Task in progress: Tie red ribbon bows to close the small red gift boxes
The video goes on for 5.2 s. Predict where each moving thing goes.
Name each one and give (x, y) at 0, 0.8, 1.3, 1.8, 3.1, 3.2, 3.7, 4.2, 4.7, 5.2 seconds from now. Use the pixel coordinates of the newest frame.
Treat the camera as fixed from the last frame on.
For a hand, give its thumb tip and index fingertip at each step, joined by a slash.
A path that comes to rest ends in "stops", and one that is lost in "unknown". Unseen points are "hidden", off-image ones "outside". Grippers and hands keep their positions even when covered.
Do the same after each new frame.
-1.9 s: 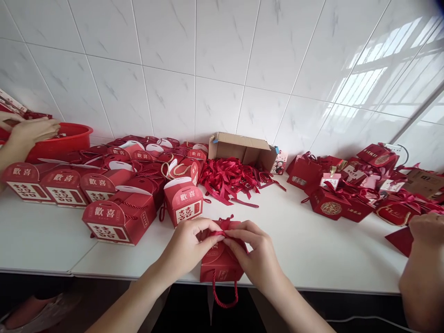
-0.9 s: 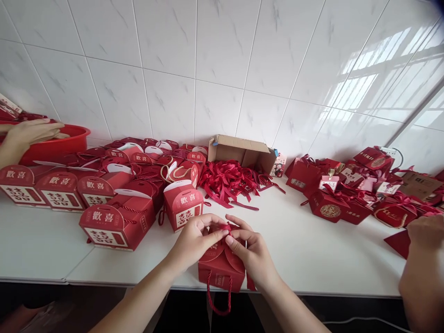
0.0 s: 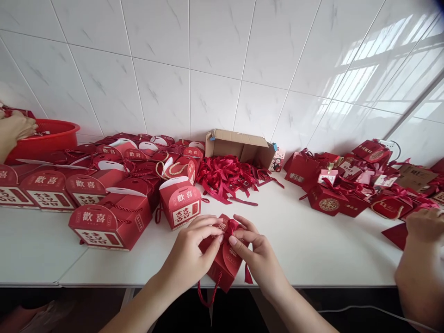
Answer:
red satin ribbon: (230, 228) (231, 244) (230, 251) (232, 251) stops
left hand: (219, 234)/(226, 237) (217, 237)/(223, 241) (216, 237)/(222, 244) (218, 231)/(224, 227) (225, 254)/(218, 250) (224, 256)/(215, 251) (226, 245)/(219, 245) (236, 237)/(224, 239) (235, 235)/(227, 238) (233, 242)/(224, 242)
right hand: (228, 236)/(225, 244) (245, 244)/(235, 221) (236, 236)/(216, 239) (240, 243)/(217, 254) (236, 251)/(223, 258) (236, 251)/(223, 258) (235, 254)/(222, 259) (243, 240)/(243, 240) (240, 238)/(236, 238) (248, 233)/(251, 240)

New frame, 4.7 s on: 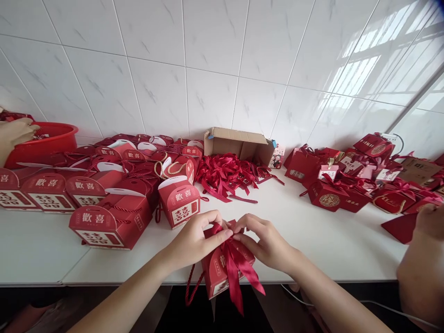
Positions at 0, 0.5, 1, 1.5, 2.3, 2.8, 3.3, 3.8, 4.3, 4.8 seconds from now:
left hand: (232, 233)/(225, 236) (231, 239)/(222, 240) (227, 236)/(219, 242) (231, 234)/(227, 240) (229, 239)/(224, 241) (231, 241)/(221, 245) (230, 237)/(217, 246) (230, 236)/(214, 244) (233, 235)/(219, 243) (232, 237)/(222, 242)
right hand: (237, 236)/(234, 235) (245, 231)/(248, 237) (240, 240)/(235, 230) (244, 232)/(242, 238) (260, 213)/(250, 221) (244, 232)/(240, 225) (251, 227)/(250, 232) (255, 226)/(243, 227) (247, 227)/(237, 216) (244, 224)/(245, 234)

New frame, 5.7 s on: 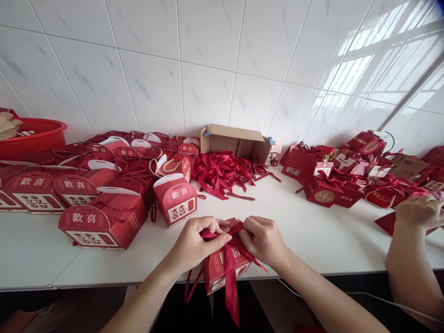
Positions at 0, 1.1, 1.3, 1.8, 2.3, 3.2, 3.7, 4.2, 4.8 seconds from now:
small red gift box: (225, 259) (227, 258) (227, 257) (227, 259) (347, 206) stops
red satin ribbon: (232, 240) (231, 240) (232, 239) (231, 248) (360, 194) stops
small red gift box: (176, 201) (176, 201) (176, 201) (176, 201) (176, 201) (176, 201) (176, 201) (176, 201) (194, 207)
left hand: (228, 235)/(212, 241) (228, 236)/(211, 240) (228, 234)/(218, 239) (205, 248)/(208, 232) (209, 253)/(207, 231) (180, 278)/(184, 289) unknown
right hand: (246, 227)/(257, 235) (248, 226)/(253, 234) (244, 230)/(253, 238) (233, 304)/(248, 244) (307, 234)/(343, 235) (271, 228)/(261, 218) (272, 234)/(261, 233) (258, 239)/(254, 236) (244, 238)/(239, 232)

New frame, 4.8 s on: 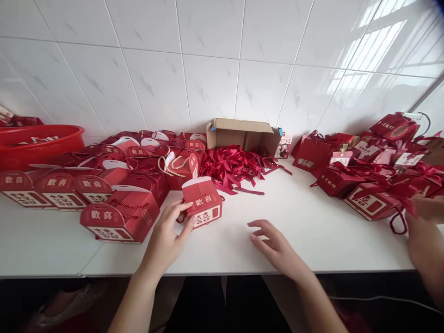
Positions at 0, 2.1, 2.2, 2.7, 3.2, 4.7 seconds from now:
small red gift box: (202, 203) (224, 201) (225, 196) (222, 197) (223, 196) (224, 192)
red satin ribbon: hidden (256, 192) (253, 195) (251, 200) (250, 201) (265, 192)
left hand: (192, 219)/(191, 208) (223, 186)/(220, 189) (222, 184)/(221, 186) (225, 183)/(229, 185) (229, 183)/(228, 190) (212, 185)/(201, 188)
right hand: (253, 234)/(248, 228) (246, 168)/(246, 163) (244, 169)/(246, 164) (245, 179)/(246, 176) (238, 183)/(241, 180) (268, 140)/(260, 148)

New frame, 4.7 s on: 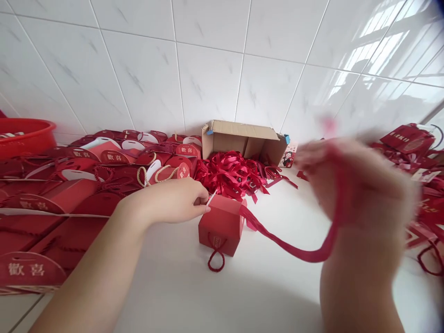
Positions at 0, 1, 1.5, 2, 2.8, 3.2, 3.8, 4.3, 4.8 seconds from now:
small red gift box: (222, 225) (218, 226) (217, 226) (216, 227) (218, 227) (221, 239) (229, 258) (235, 275) (238, 287)
red satin ribbon: (291, 248) (241, 222) (241, 224) (241, 226) (197, 211) (242, 219) (222, 222) (233, 230) (235, 233)
left hand: (207, 211)/(191, 217) (207, 206)/(194, 216) (207, 206)/(194, 217) (207, 194)/(196, 202) (188, 150)/(192, 140) (211, 204)/(209, 217) (195, 276)/(202, 280) (160, 217)/(162, 218) (167, 205)/(169, 204)
right hand: (294, 160)/(281, 170) (219, 199)/(229, 208) (218, 200)/(221, 209) (214, 201)/(218, 212) (258, 211)/(254, 207) (247, 231)/(247, 220) (263, 266)/(247, 252) (288, 220)/(286, 217) (315, 210)/(313, 213)

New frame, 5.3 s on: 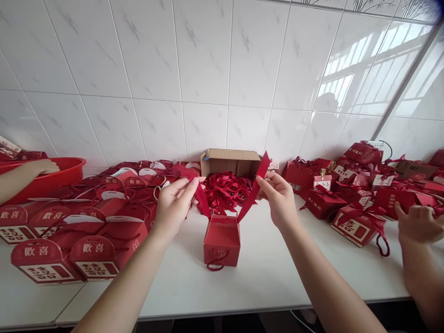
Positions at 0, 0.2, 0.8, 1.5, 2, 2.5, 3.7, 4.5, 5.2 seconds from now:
red satin ribbon: (223, 219) (223, 219) (224, 220) (225, 186) (223, 192) (224, 207) (227, 229) (224, 230) (225, 233)
left hand: (199, 180)/(204, 178) (205, 177)/(206, 172) (202, 169)/(209, 171) (232, 178)/(234, 178) (219, 180)/(220, 193) (186, 212)/(186, 204) (218, 227)/(209, 238) (222, 233)/(222, 229) (209, 226)/(211, 235)
right hand: (257, 177)/(260, 182) (255, 171)/(256, 179) (257, 169)/(261, 177) (227, 183)/(219, 178) (236, 183)/(224, 186) (270, 200)/(265, 207) (238, 220)/(250, 241) (233, 229)/(243, 242) (243, 231)/(258, 242)

